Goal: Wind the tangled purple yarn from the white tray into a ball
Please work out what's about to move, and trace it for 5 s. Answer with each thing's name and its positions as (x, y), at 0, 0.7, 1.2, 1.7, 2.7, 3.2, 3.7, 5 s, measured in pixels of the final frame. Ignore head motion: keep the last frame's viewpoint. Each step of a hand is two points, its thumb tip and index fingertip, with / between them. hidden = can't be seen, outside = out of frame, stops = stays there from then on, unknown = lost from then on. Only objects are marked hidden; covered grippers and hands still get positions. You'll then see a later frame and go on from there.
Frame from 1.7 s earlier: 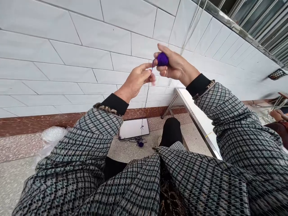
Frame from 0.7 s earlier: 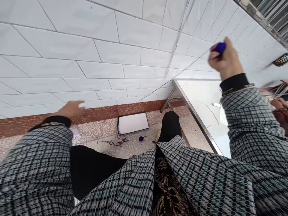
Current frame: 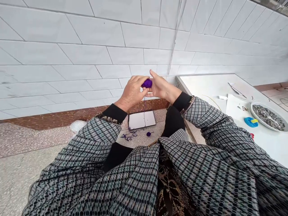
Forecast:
purple yarn ball: (147, 83) (148, 96) (148, 90) (136, 87) (137, 91) (138, 88) (141, 89) (139, 97)
tangled purple yarn strand: (130, 136) (130, 136) (130, 136) (132, 131) (132, 132) (131, 132) (129, 133) (132, 130)
left hand: (145, 89)/(150, 80) (146, 95)/(148, 91) (142, 110)/(144, 109) (138, 92)/(139, 92) (139, 96)/(139, 98) (138, 96)/(139, 99) (137, 101)/(139, 102) (137, 103)/(136, 105)
right hand: (146, 65)/(143, 80) (143, 92)/(145, 96) (146, 90)/(148, 88) (134, 84)/(136, 84) (133, 88)/(135, 89) (134, 85)/(138, 87) (140, 90)/(140, 88) (137, 99)/(138, 96)

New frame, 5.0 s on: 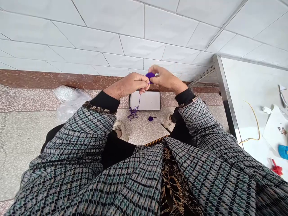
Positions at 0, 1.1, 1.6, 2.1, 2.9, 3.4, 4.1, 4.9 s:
purple yarn ball: (150, 77) (187, 51) (235, 43) (199, 48) (160, 50) (234, 40) (150, 58) (154, 73)
tangled purple yarn strand: (133, 113) (141, 102) (133, 115) (131, 115) (126, 114) (126, 111) (129, 111) (128, 112)
left hand: (147, 87)/(145, 91) (148, 91)/(146, 95) (122, 104)/(110, 112) (121, 82)/(118, 86) (142, 72)/(145, 79) (113, 96)/(103, 96) (144, 67)/(145, 56) (146, 79)/(145, 85)
right hand: (146, 80)/(149, 74) (180, 47)/(169, 50) (247, 44)/(236, 43) (202, 49)/(192, 47) (160, 36)/(159, 49) (232, 41)/(236, 41) (145, 57)/(147, 53) (151, 74)/(152, 70)

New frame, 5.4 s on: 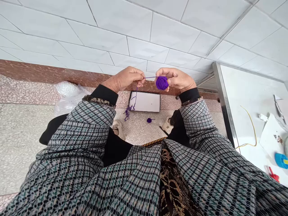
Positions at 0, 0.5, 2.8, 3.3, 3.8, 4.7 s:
purple yarn ball: (162, 83) (172, 71) (228, 49) (220, 59) outside hidden
tangled purple yarn strand: (129, 110) (128, 112) (123, 97) (126, 93) (145, 106) (156, 115)
right hand: (164, 84)/(155, 77) (173, 72)/(163, 68) (228, 56)/(233, 54) (216, 67)/(214, 50) outside unknown

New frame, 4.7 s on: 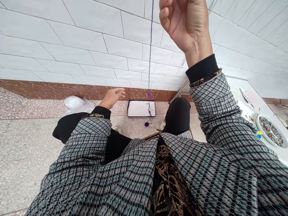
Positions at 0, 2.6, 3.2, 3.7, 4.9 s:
purple yarn ball: hidden outside outside outside (165, 10)
tangled purple yarn strand: (150, 105) (165, 114) (157, 107) (156, 105) (153, 109)
left hand: (124, 95)/(126, 92) outside outside outside (150, 16)/(149, 19)
right hand: outside outside outside outside (168, 15)/(156, 4)

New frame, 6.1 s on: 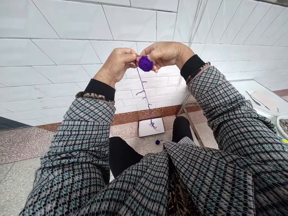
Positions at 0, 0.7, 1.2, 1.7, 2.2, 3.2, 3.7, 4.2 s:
purple yarn ball: (145, 64) (134, 37) outside outside outside (140, 44) (144, 58) (139, 37)
tangled purple yarn strand: (152, 122) (159, 120) (155, 129) (157, 127) (161, 125) (157, 126) (157, 127) (154, 123)
left hand: (136, 60)/(137, 61) (147, 96)/(149, 94) (150, 116)/(146, 120) (134, 106)/(132, 101) (126, 55)/(125, 52) (132, 31)/(137, 34) (135, 50)/(132, 49) (140, 51)/(137, 53)
right hand: (147, 60)/(140, 63) (135, 32)/(137, 33) outside unknown

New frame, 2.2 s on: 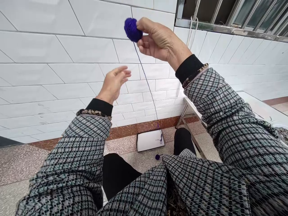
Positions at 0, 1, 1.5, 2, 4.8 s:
purple yarn ball: (133, 30) (141, 62) (144, 74) (140, 57) hidden
tangled purple yarn strand: (161, 136) (157, 138) (157, 138) (154, 134) hidden
left hand: (128, 72)/(127, 69) (134, 53)/(138, 55) (136, 67)/(133, 67) (140, 68)/(138, 70) (135, 122)/(133, 118)
right hand: (136, 23)/(137, 27) (142, 35)/(142, 34) (149, 72)/(141, 73) (140, 58)/(139, 55) unknown

